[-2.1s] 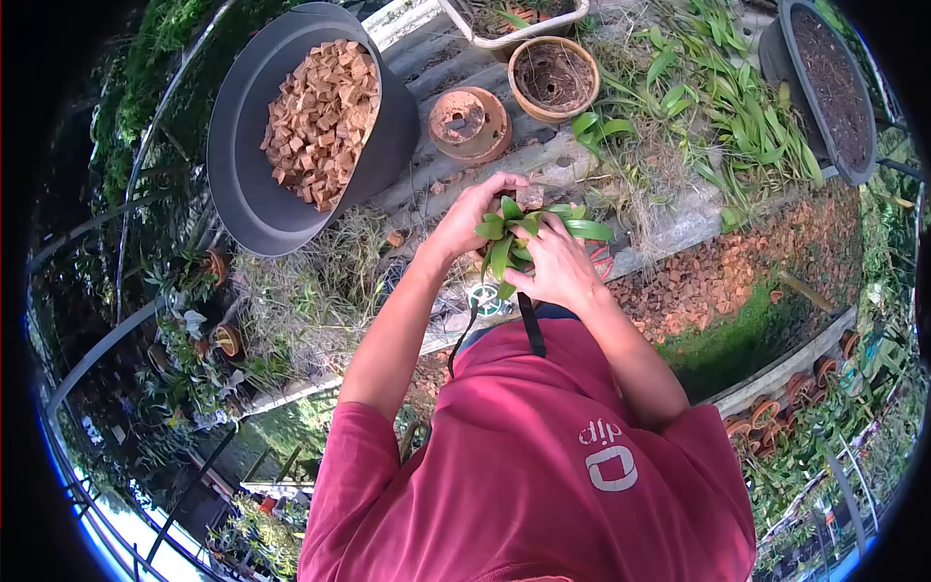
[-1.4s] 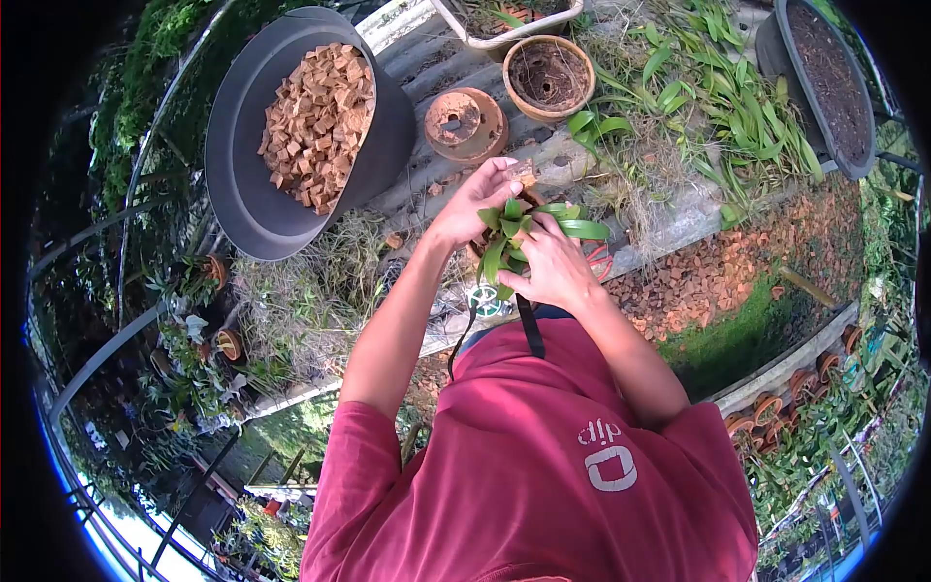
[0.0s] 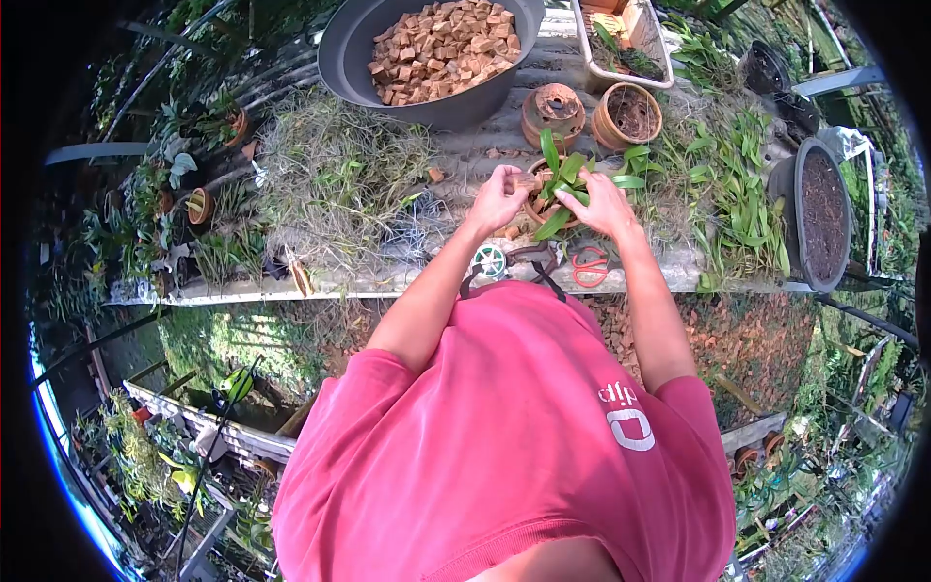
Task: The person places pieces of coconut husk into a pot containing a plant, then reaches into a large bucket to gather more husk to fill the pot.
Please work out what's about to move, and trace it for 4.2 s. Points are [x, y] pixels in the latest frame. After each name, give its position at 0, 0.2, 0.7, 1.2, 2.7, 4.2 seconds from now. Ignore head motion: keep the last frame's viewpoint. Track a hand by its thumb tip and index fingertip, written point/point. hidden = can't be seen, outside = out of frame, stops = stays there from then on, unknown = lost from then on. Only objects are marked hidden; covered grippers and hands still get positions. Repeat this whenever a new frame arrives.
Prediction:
left hand: [522, 189]/[516, 172] [524, 188]/[524, 174] [539, 198]/[542, 178] [535, 194]/[544, 181] [551, 186]/[566, 168] [552, 189]/[553, 181]
right hand: [558, 196]/[578, 171] [571, 185]/[582, 165] [622, 219]/[622, 205] [610, 187]/[621, 173] [587, 190]/[584, 176] [583, 193]/[582, 180]

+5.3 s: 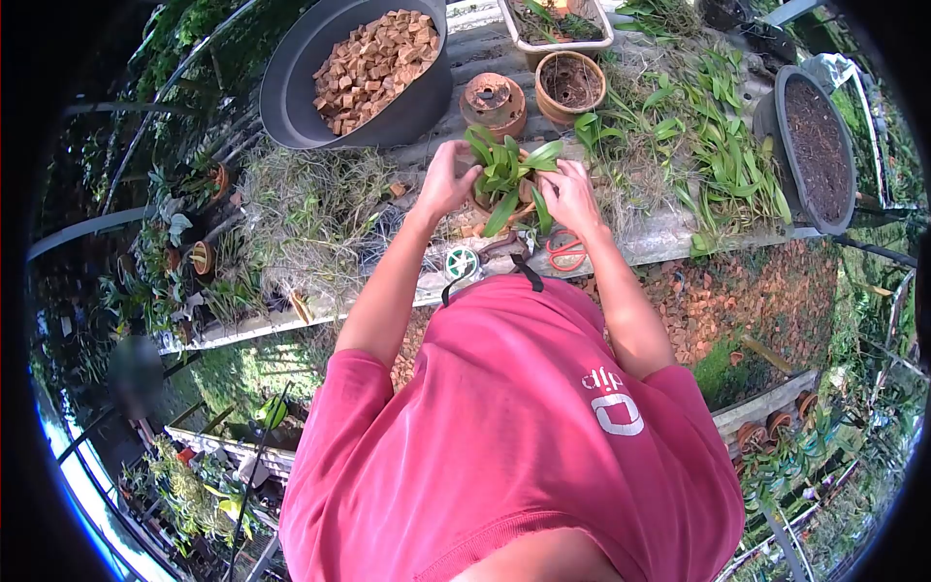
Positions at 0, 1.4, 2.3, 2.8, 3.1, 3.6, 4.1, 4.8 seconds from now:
small coconut husk piece: hidden [502, 107] [469, 162] hidden hidden hidden hidden hidden
left hand: [476, 167]/[466, 142] [505, 108]/[509, 115] [467, 164]/[463, 161] [479, 171]/[472, 163] [479, 169]/[471, 157] [492, 172]/[494, 160] [485, 184]/[490, 168] [491, 175]/[487, 157]
right hand: [547, 180]/[543, 170] [504, 124]/[498, 109] [508, 144]/[491, 133] [521, 159]/[504, 151] [518, 151]/[501, 146] [506, 149]/[495, 138] [505, 161]/[497, 151] [577, 134]/[575, 127]

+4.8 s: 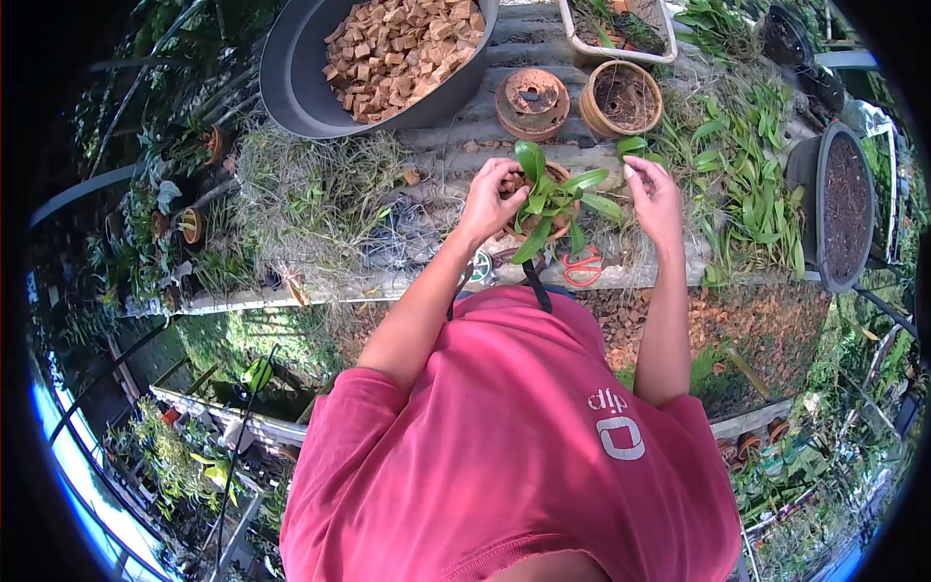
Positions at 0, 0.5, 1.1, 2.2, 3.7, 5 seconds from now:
tan coconut husk chunk: hidden hidden hidden [565, 246] [565, 253] [561, 222]
left hand: [526, 194]/[523, 171] [534, 220]/[529, 187] [535, 219]/[504, 191] [561, 240]/[565, 231] [555, 243]/[567, 239] [552, 232]/[553, 221]
right hand: [630, 170]/[627, 159] [570, 243]/[586, 224] [557, 223]/[571, 198] [583, 251]/[607, 232] [572, 253]/[564, 245] [573, 215]/[566, 203]

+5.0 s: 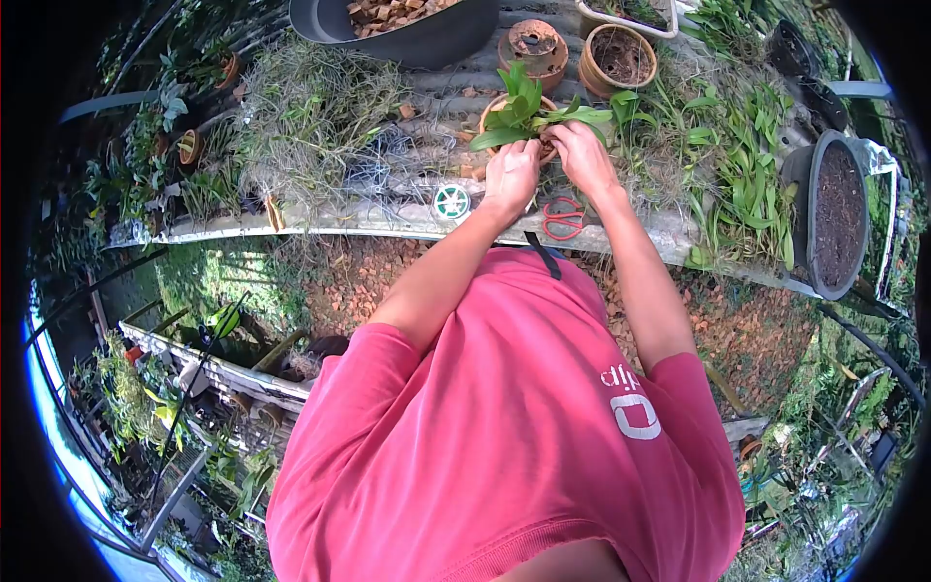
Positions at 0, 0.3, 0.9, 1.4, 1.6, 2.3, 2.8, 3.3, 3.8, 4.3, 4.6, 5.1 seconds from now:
small coconut husk chunk: hidden hidden hidden hidden hidden hidden hidden hidden hidden hidden [457, 151] [458, 174]
left hand: [533, 158]/[535, 148] [537, 158]/[540, 153] [539, 171]/[543, 148] [503, 182]/[505, 172] [482, 187]/[483, 178] [429, 169]/[428, 162] [459, 111]/[465, 95] [471, 124]/[478, 116] [482, 112]/[485, 109] [463, 121]/[466, 119] [458, 149]/[465, 149] [457, 181]/[445, 178]
right hand: [556, 142]/[550, 130] [559, 143]/[552, 133] [552, 146]/[549, 137] [537, 169]/[546, 149] [528, 166]/[540, 147] [468, 152]/[473, 129] [465, 161]/[469, 146] [485, 172]/[492, 161] [491, 176]/[501, 166] [472, 179]/[478, 169] [480, 170]/[485, 167] [505, 182]/[514, 189]

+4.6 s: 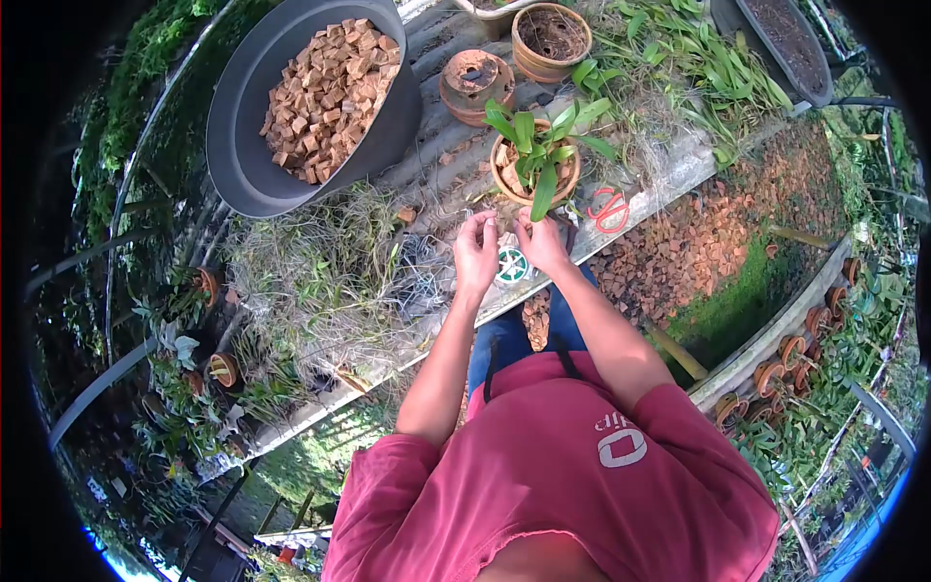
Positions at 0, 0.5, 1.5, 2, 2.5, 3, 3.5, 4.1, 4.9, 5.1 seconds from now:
left hand: [491, 219]/[495, 214] [501, 244]/[487, 249] [553, 223]/[535, 208] [542, 215]/[541, 188] [539, 215]/[534, 190] [543, 214]/[538, 184] [546, 210]/[546, 177] [541, 202]/[540, 185] [550, 189]/[540, 182] [547, 198]/[537, 180]
right hand: [517, 222]/[519, 217] [541, 216]/[551, 215] [568, 192]/[558, 177] [586, 159]/[574, 145] [574, 196]/[569, 180] [597, 181]/[602, 173] [588, 187]/[590, 182] [594, 215]/[593, 213] [593, 184]/[585, 166] [591, 183]/[577, 174]

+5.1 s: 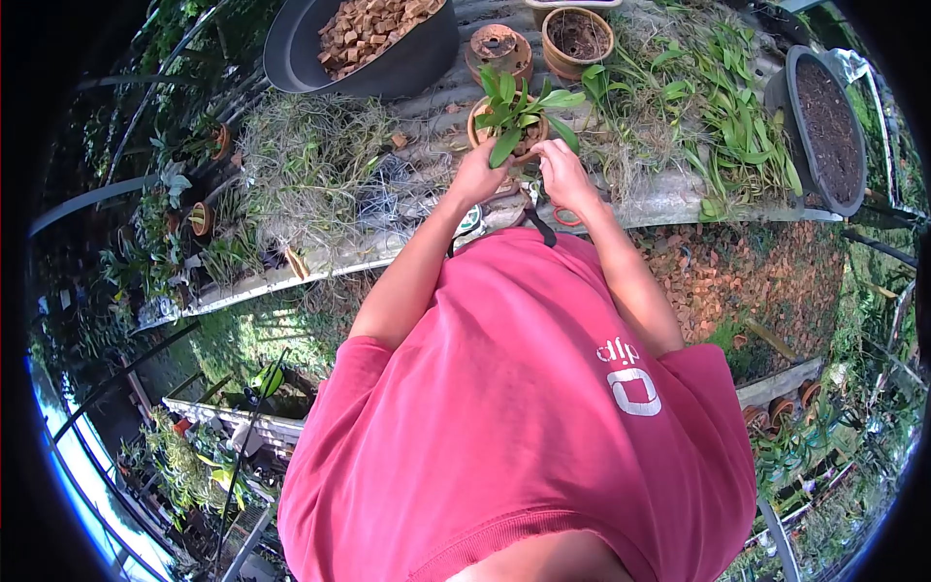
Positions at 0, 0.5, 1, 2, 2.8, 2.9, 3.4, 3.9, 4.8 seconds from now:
left hand: [504, 158]/[504, 142] [504, 169]/[511, 153] [501, 159]/[501, 151] [484, 162]/[487, 149] [489, 151]/[497, 139] [489, 153]/[494, 139] [500, 155]/[506, 138] [525, 153]/[513, 142] [494, 162]/[492, 155]
right hand: [546, 159]/[536, 146] [539, 159]/[532, 149] [528, 158]/[522, 145] [516, 154]/[516, 148] [523, 148]/[523, 139] [526, 146]/[528, 138] [536, 143]/[545, 134] [533, 148]/[541, 142] [518, 154]/[519, 145]

